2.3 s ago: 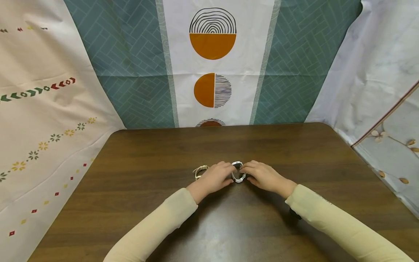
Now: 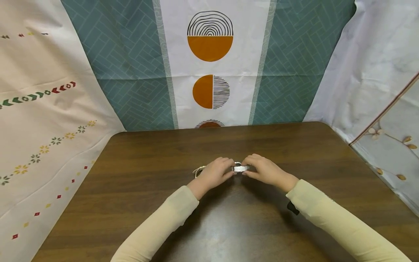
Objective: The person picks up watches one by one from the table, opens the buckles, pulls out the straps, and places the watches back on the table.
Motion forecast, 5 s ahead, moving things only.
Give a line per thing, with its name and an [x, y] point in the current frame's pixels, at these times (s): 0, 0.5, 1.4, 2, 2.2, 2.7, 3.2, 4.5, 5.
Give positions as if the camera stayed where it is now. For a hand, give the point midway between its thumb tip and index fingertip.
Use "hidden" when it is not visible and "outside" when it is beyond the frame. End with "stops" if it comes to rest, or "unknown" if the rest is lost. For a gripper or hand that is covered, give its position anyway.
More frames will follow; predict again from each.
left hand: [233, 172] [232, 166] [232, 167] [229, 166] [229, 166] [229, 167] [227, 166] [226, 162] [226, 162]
right hand: [241, 172] [241, 166] [237, 165] [234, 166] [235, 167] [235, 168] [234, 169] [234, 167] [235, 164]

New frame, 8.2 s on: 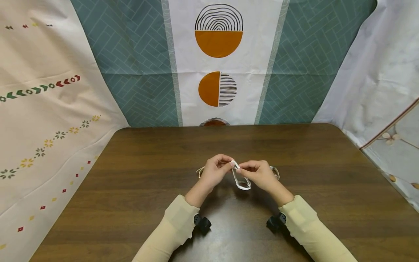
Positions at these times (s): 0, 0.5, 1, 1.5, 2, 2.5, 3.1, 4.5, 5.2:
left hand: [233, 163] [234, 170] [233, 166] [231, 162] [232, 163] [235, 169] [235, 170] [241, 178] [238, 175]
right hand: [235, 170] [234, 175] [236, 173] [235, 174] [236, 172] [236, 169] [236, 169] [242, 163] [245, 158]

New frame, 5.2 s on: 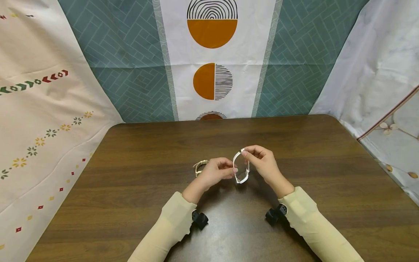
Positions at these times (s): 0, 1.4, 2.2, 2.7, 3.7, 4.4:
white wristwatch: [241, 169] [235, 168] [236, 174] [238, 173] [238, 179] [238, 179]
left hand: [235, 170] [228, 162] [227, 166] [227, 166] [217, 156] [200, 160]
right hand: [241, 153] [243, 153] [240, 159] [240, 161] [233, 151] [212, 157]

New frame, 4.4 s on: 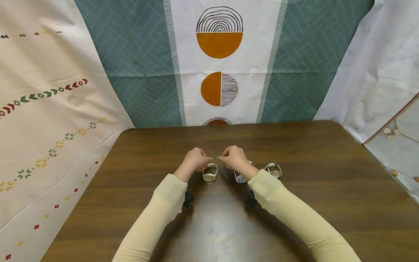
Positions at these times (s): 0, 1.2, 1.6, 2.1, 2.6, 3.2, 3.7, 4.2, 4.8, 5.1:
cream wristwatch: [209, 173] [210, 174] [213, 173] [218, 156] [224, 153] [228, 155] [229, 157] [226, 160] [222, 163] [222, 165]
left hand: [207, 162] [201, 170] [202, 168] [206, 154] [210, 151] [220, 158] [222, 161] stops
right hand: [218, 160] [214, 172] [216, 171] [222, 154] [225, 151] [230, 155] [229, 158] [227, 162] stops

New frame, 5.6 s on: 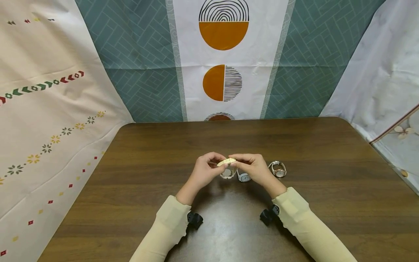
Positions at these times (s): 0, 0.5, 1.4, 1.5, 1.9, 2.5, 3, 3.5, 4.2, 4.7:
right hand: [228, 161] [229, 160] [230, 158] [230, 158] [231, 157] [232, 155] [234, 155] stops

